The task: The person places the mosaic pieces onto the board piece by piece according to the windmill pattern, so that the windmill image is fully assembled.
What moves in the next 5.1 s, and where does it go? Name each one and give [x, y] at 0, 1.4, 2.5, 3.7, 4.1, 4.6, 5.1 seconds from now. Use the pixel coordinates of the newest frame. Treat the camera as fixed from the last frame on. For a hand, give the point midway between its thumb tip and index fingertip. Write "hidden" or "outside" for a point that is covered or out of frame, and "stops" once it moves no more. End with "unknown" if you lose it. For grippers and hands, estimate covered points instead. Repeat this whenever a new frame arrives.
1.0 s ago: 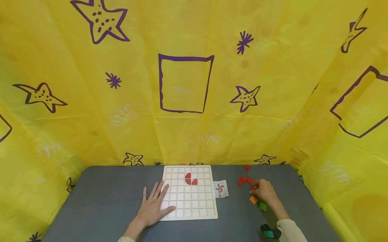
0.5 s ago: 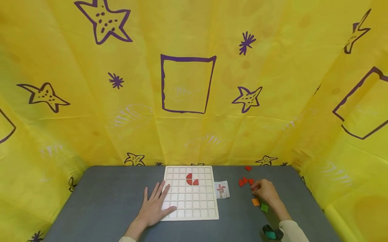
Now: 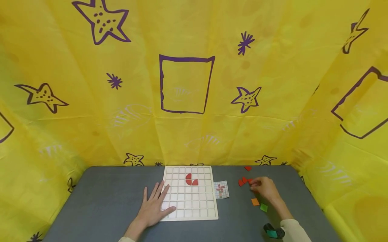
red quarter-circle mosaic piece: [252, 186] [245, 186] [241, 186] [232, 181] [226, 178] [220, 178] [209, 180]
right hand: [250, 189] [242, 188] [240, 187] [232, 182] [225, 180] [218, 178] [208, 180]

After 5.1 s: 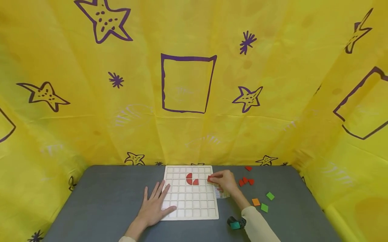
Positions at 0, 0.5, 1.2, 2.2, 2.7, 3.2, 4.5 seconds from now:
red quarter-circle mosaic piece: [210, 179] [203, 182] stops
right hand: [209, 180] [201, 182] [200, 183] [211, 177] [223, 174] [237, 175] [248, 182]

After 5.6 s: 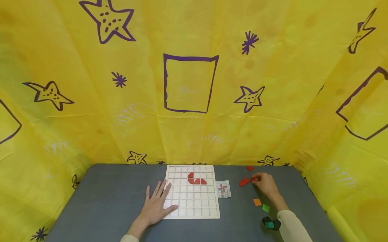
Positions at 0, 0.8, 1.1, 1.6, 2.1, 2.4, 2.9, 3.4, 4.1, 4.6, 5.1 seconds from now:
red quarter-circle mosaic piece: [253, 179] [245, 175] [241, 174] [232, 174] [221, 178] [213, 181] [205, 185] [199, 186] stops
right hand: [251, 182] [243, 177] [239, 176] [231, 175] [219, 179] [211, 182] [203, 185] [197, 187] [194, 189] [194, 189] [201, 184]

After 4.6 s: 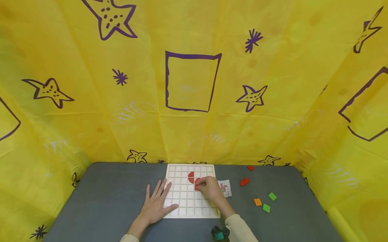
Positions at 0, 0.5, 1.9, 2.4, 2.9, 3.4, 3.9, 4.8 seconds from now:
red quarter-circle mosaic piece: [247, 180] [247, 180] [247, 180] [247, 180] [246, 180] [246, 180] [246, 181] [241, 172]
right hand: [194, 188] [202, 183] [237, 177] [245, 179] [245, 181] [244, 184] [244, 185] [237, 175]

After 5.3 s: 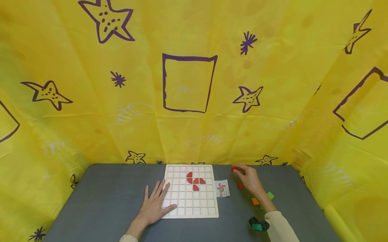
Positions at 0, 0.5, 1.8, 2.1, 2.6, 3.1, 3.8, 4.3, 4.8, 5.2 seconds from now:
red quarter-circle mosaic piece: [234, 169] [228, 173] [207, 188] [203, 191] [197, 194] stops
right hand: [231, 170] [226, 173] [206, 188] [202, 191] [196, 194] [195, 194] [194, 195] [200, 189] [212, 183] [223, 181]

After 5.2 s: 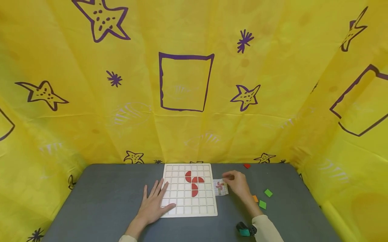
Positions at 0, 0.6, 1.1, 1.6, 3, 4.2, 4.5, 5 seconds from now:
red quarter-circle mosaic piece: [239, 184] [239, 183] [239, 183] [238, 183] [221, 175] [203, 178] [194, 181] [191, 185]
right hand: [221, 180] [232, 179] [238, 184] [235, 185] [221, 174] [200, 179] [194, 181] [189, 184]

